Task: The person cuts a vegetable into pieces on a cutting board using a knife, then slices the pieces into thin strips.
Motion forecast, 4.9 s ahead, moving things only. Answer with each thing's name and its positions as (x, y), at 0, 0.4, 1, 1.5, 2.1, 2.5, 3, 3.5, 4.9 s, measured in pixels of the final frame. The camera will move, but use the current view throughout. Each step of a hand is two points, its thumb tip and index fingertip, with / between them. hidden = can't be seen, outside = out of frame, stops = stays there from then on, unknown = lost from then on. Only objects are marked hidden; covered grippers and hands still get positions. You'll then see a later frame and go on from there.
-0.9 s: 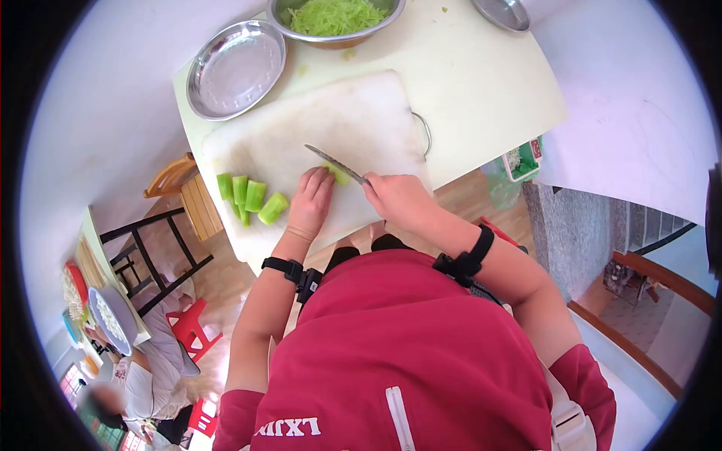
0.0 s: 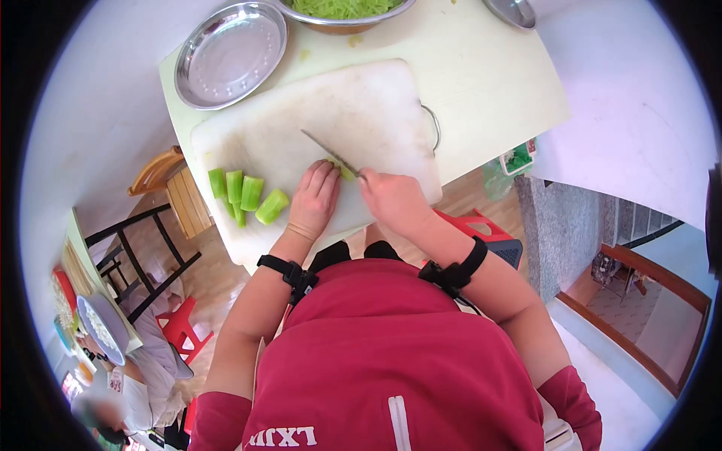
kitchen knife with patterned blade: (336, 157) (357, 181) (356, 176) (353, 159) (348, 158) (351, 175) (355, 176) (356, 157) (352, 174)
right hand: (364, 184)/(366, 180) (382, 206)/(391, 205) (381, 202)/(386, 198) (373, 184)/(379, 186) (368, 181)/(376, 183) (374, 200)/(383, 200) (377, 199)/(383, 199) (373, 182)/(381, 186) (377, 198)/(386, 199)

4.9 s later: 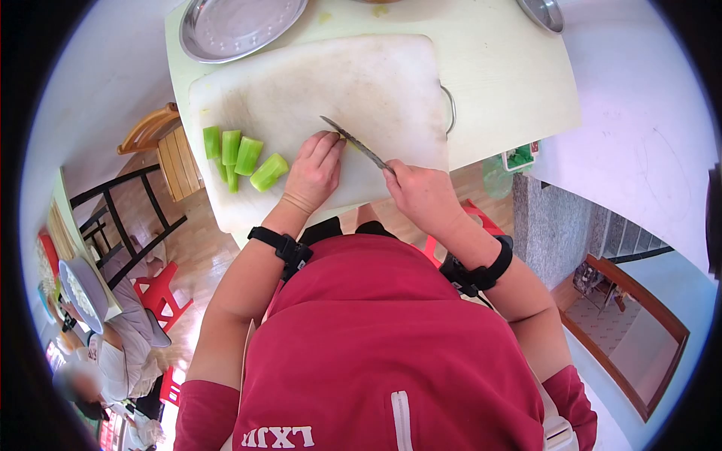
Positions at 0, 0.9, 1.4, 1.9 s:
kitchen knife with patterned blade: (362, 147) (419, 126) (447, 128) (451, 147)
thin green vegetable slices: (347, 140) (361, 149) (375, 151) (430, 121)
left hand: (332, 160)/(342, 140) (338, 149)/(345, 141) (363, 154)/(369, 148) (342, 106)/(350, 100)
right hand: (386, 175)/(395, 177) (437, 159)/(438, 154) (466, 160)/(465, 151) (491, 160)/(482, 139)

